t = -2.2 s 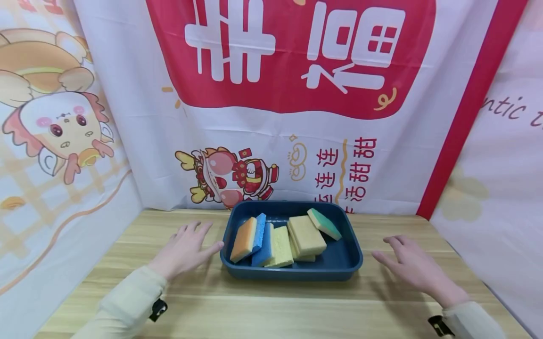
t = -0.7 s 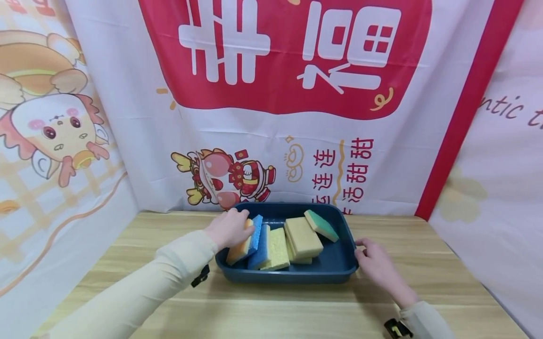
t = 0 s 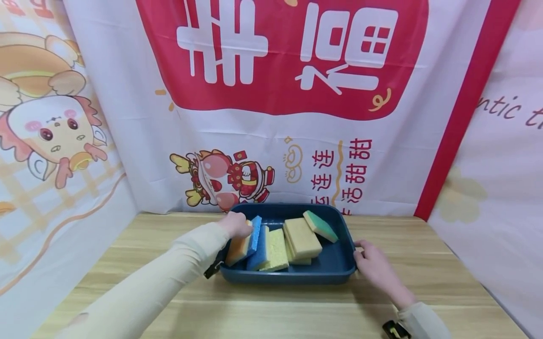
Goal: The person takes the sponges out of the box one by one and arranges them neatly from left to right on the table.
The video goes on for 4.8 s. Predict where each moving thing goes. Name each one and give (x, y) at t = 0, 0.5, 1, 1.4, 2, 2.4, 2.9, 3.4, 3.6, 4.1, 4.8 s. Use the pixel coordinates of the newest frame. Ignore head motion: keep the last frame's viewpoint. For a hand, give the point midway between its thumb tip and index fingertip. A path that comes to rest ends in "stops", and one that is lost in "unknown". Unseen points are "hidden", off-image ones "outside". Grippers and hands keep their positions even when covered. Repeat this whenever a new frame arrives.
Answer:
orange and yellow sponge: (239, 245) (239, 246) (245, 247) (245, 246) (249, 241) (241, 227) (220, 229) (208, 237) (200, 246) (182, 267) (137, 287)
left hand: (242, 229) (244, 232) (249, 236) (248, 237) (249, 231) (241, 221) (220, 225) (204, 234) (199, 243) (181, 261) (135, 281)

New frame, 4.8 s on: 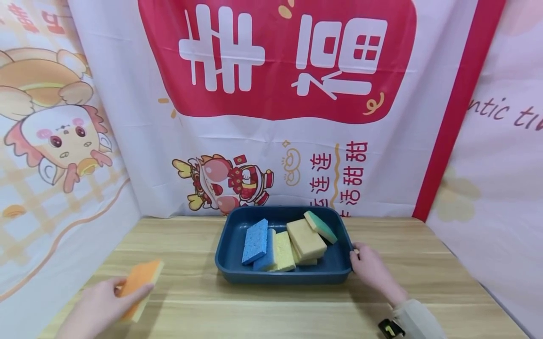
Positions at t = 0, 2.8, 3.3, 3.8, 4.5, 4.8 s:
orange and yellow sponge: (140, 288) (120, 306) hidden hidden (121, 302) (121, 302)
left hand: (137, 282) (114, 310) unknown

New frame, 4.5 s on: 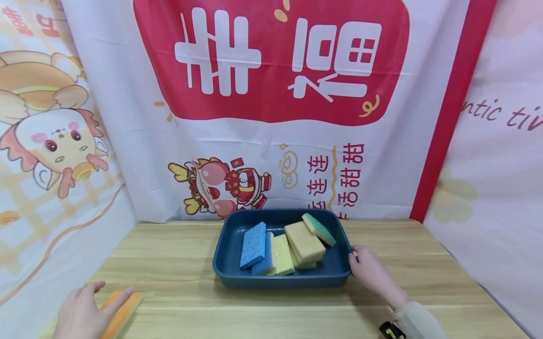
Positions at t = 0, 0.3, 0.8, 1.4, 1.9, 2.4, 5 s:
left hand: (112, 286) (120, 278) (181, 248) (237, 234) (249, 232) (256, 233) (264, 247)

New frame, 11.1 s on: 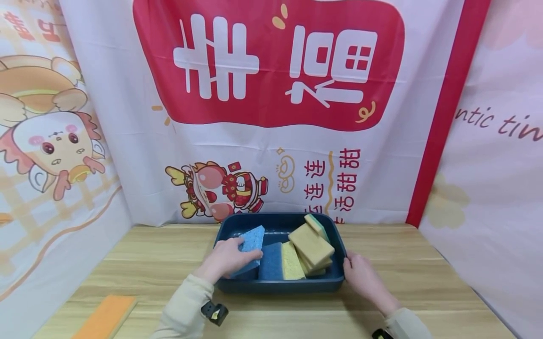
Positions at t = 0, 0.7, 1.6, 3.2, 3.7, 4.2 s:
light blue porous sponge: (249, 250) (236, 250) (214, 260) (156, 308) (150, 317) (146, 320)
left hand: (248, 246) (235, 248) (213, 258) (152, 314) (143, 334) outside

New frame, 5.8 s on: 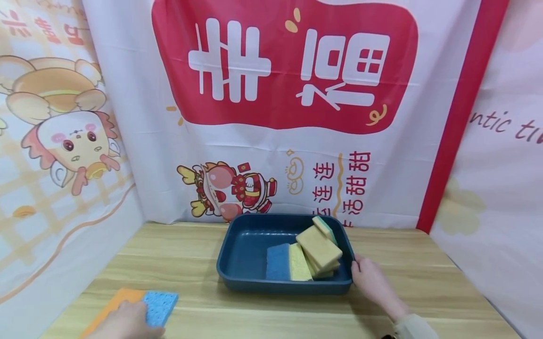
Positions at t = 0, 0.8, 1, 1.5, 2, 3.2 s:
light blue porous sponge: (157, 310) (152, 299) stops
left hand: (152, 327) (244, 252) (259, 251) (275, 257) (281, 265) (277, 264)

